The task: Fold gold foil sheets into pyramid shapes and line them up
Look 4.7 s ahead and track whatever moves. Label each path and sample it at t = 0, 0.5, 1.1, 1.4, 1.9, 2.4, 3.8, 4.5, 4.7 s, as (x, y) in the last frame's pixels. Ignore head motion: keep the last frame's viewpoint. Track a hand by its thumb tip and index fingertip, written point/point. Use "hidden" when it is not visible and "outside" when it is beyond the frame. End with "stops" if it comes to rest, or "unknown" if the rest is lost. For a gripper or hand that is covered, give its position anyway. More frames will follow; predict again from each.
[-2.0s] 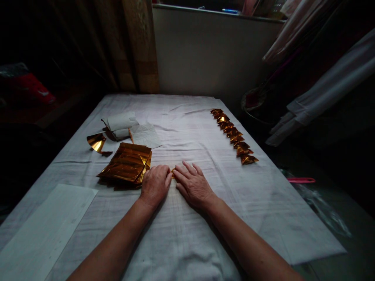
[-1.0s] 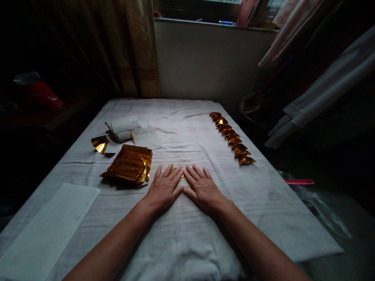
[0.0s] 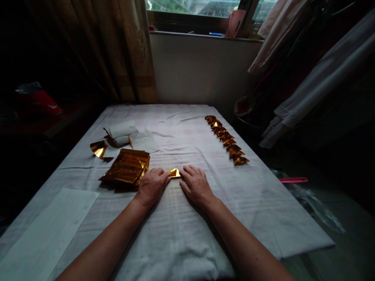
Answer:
small folded gold foil piece: (175, 173) (173, 173) (173, 170) (174, 163) (175, 162) (177, 162) (177, 162) (179, 162) (181, 160)
left hand: (169, 178)/(167, 178) (167, 177)/(166, 179) (165, 171)/(165, 173) (164, 162)/(164, 164) (166, 158)/(166, 163) (168, 160)/(167, 166) (168, 161)/(169, 167) (173, 163)/(170, 166) (173, 162)/(170, 166)
right hand: (181, 181)/(178, 171) (174, 177)/(174, 169) (180, 168)/(178, 166) (182, 160)/(178, 161) (183, 159)/(180, 161) (184, 159)/(183, 163) (183, 159)/(181, 164) (187, 160)/(185, 160) (191, 158)/(187, 157)

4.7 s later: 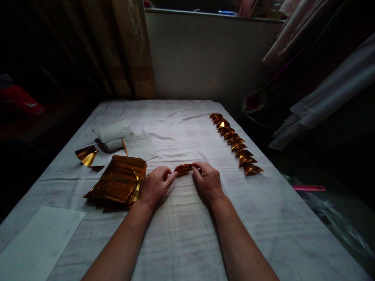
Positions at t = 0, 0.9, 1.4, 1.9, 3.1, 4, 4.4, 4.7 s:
small folded gold foil piece: (183, 169) (208, 163) (217, 160) (222, 163) (262, 180) stops
right hand: (195, 167)/(190, 165) (219, 161)/(215, 159) (225, 160)/(222, 157) (231, 162)/(227, 160) (270, 183)/(269, 180) (264, 179)/(267, 174) (264, 178)/(266, 173) (271, 180)/(271, 173)

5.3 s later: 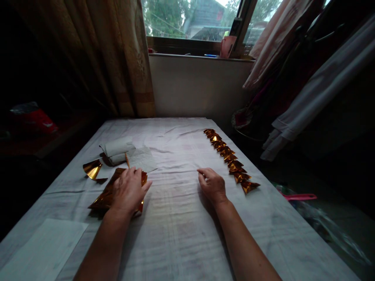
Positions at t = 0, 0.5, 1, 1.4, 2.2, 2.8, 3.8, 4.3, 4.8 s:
gold foil sheet with white backing: hidden (128, 179) (127, 178) (126, 179) (124, 181) (123, 183) (167, 180) (176, 182) (173, 179)
left hand: (149, 180)/(142, 173) (142, 185)/(136, 177) (141, 186)/(138, 179) (137, 182)/(139, 182) (141, 189)/(137, 177) (133, 183)/(137, 184) (160, 168)/(159, 163) (178, 191)/(179, 182) (180, 196)/(178, 181)
right hand: (201, 174)/(196, 171) (190, 176)/(185, 174) (190, 176)/(185, 174) (189, 176)/(185, 174) (189, 176)/(185, 174) (189, 176)/(185, 175) (180, 179)/(183, 167) (187, 180)/(187, 168) (189, 186)/(182, 179)

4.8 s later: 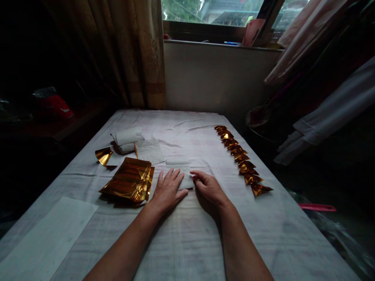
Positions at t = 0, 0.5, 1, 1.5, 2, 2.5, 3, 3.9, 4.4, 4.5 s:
gold foil sheet with white backing: (180, 173) (180, 174) (181, 177) (183, 180) (182, 179) (183, 178) (183, 184) stops
left hand: (186, 191)/(184, 175) (185, 190)/(185, 176) (180, 187)/(184, 186) (177, 182)/(178, 186) (177, 184)/(178, 186) (174, 177)/(176, 178) (174, 178)/(176, 178) stops
right hand: (196, 182)/(189, 174) (194, 185)/(186, 180) (195, 183)/(191, 185) (197, 171)/(194, 171) (192, 171)/(192, 167) (193, 177)/(192, 178) (192, 181)/(192, 182) (190, 176)/(189, 178) (191, 174)/(191, 178) (193, 173)/(192, 177)

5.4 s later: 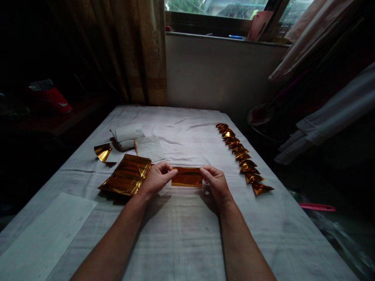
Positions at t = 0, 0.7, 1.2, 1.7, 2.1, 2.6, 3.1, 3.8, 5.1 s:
left hand: (178, 170)/(170, 174) (174, 174)/(173, 168) (173, 175)/(174, 170) (172, 176)/(176, 178) (180, 181)/(176, 178) (181, 183)/(176, 178) (180, 187)/(176, 179) (174, 187)/(176, 179) (171, 187)/(175, 178)
right hand: (200, 168)/(198, 172) (195, 171)/(195, 178) (194, 172)/(194, 176) (194, 173)/(195, 174) (192, 174)/(190, 175) (184, 185)/(186, 176) (194, 186)/(193, 177) (194, 186)/(193, 176) (192, 185)/(192, 187)

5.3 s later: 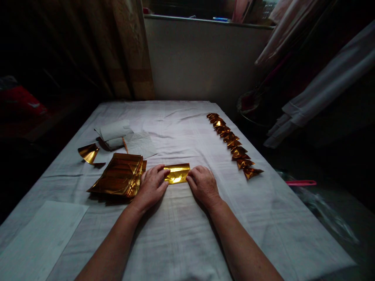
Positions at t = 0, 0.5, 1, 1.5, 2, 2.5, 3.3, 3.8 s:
left hand: (165, 181)/(170, 172) (190, 202)/(187, 181) (170, 188)/(171, 180) (167, 184)/(168, 178) (163, 178)/(164, 180) (163, 179)/(163, 183) (166, 181)/(169, 171) (180, 193)/(181, 181)

